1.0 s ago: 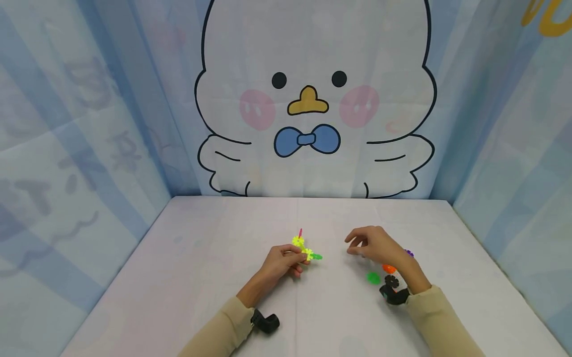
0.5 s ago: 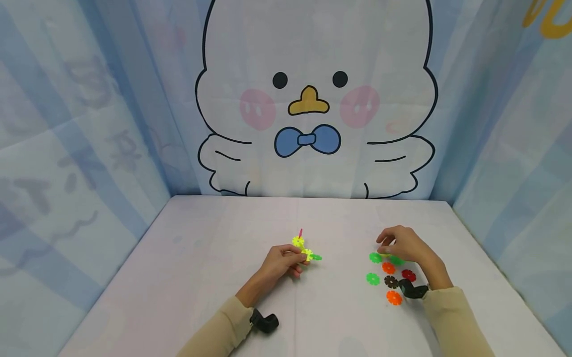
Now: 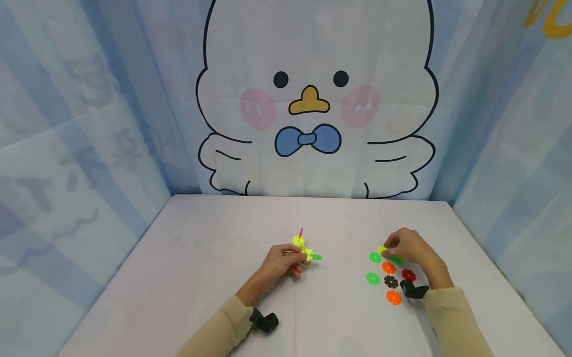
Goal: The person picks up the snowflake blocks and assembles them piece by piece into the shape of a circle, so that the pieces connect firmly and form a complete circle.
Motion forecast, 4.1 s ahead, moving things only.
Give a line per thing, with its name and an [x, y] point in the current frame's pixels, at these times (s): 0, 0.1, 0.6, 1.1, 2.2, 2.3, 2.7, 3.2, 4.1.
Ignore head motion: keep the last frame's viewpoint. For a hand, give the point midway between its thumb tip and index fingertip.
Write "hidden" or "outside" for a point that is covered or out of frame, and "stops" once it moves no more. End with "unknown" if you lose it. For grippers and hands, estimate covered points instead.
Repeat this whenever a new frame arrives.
yellow snowflake block: [382, 249] [383, 249] [381, 248] [371, 245] [327, 256] stops
right hand: [385, 250] [385, 250] [384, 247] [372, 244] [330, 254] [329, 254] [328, 255] stops

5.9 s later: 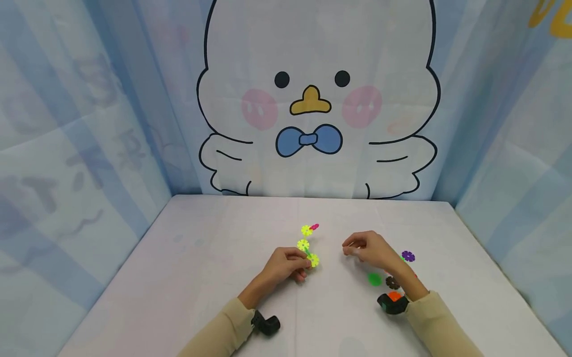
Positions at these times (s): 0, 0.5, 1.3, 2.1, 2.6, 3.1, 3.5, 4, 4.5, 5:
purple snowflake block: [408, 256] [408, 256] [407, 253] [408, 254] [411, 253] [378, 250] [342, 253] [324, 259] stops
right hand: [344, 249] [397, 246] [409, 254] [410, 255] [410, 249] [377, 248] [344, 252] [326, 257] stops

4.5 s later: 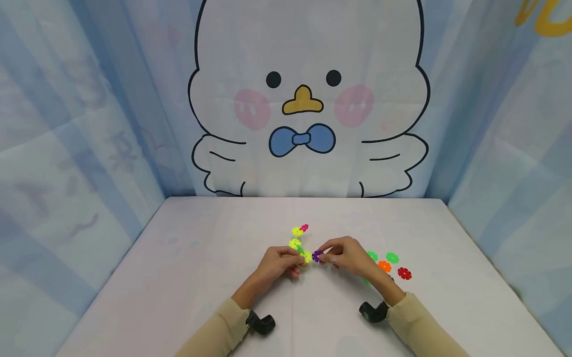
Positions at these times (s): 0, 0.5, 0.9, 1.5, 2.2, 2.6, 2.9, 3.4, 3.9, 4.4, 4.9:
right hand: [319, 255] [317, 255] [316, 256] [315, 257] [313, 259] [322, 252] [344, 246] [371, 253] [371, 255] [372, 252] [366, 251]

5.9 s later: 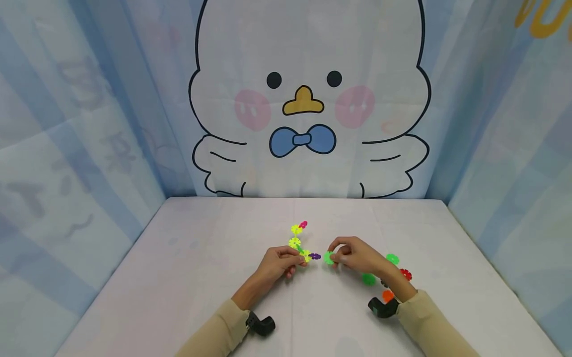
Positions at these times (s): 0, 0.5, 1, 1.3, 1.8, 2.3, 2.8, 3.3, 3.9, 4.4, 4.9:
chain of joined snowflake blocks: [295, 243] [295, 243] [294, 243] [294, 243] [295, 243] [303, 240] [307, 239] [308, 239] [304, 242] stops
green snowflake block: [329, 258] [326, 257] [323, 259] [322, 260] [321, 261] [320, 268] [321, 270] [313, 266] stops
right hand: [330, 255] [327, 255] [325, 256] [324, 257] [323, 259] [325, 264] [326, 266] [319, 263] [321, 262] [362, 253] [390, 254]

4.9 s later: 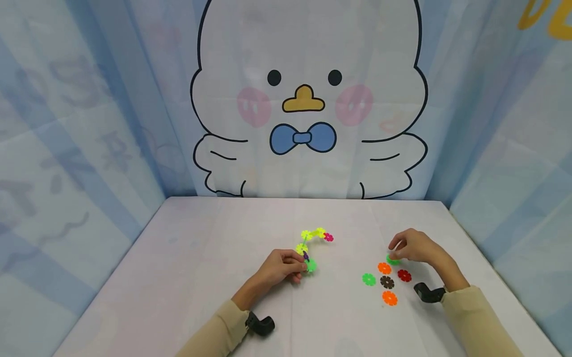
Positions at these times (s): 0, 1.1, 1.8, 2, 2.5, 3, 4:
green snowflake block: [393, 260] [391, 256] [390, 256] [390, 256] [390, 256] [357, 257] [320, 264]
right hand: [390, 252] [390, 257] [390, 256] [391, 255] [390, 255] [357, 255] [323, 262]

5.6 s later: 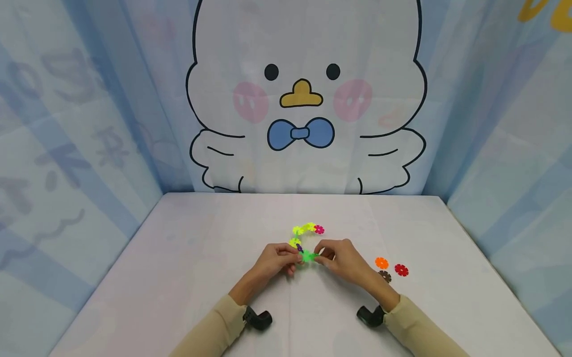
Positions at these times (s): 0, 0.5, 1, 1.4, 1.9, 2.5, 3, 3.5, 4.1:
right hand: [316, 259] [315, 259] [313, 259] [314, 258] [350, 252] [382, 260] stops

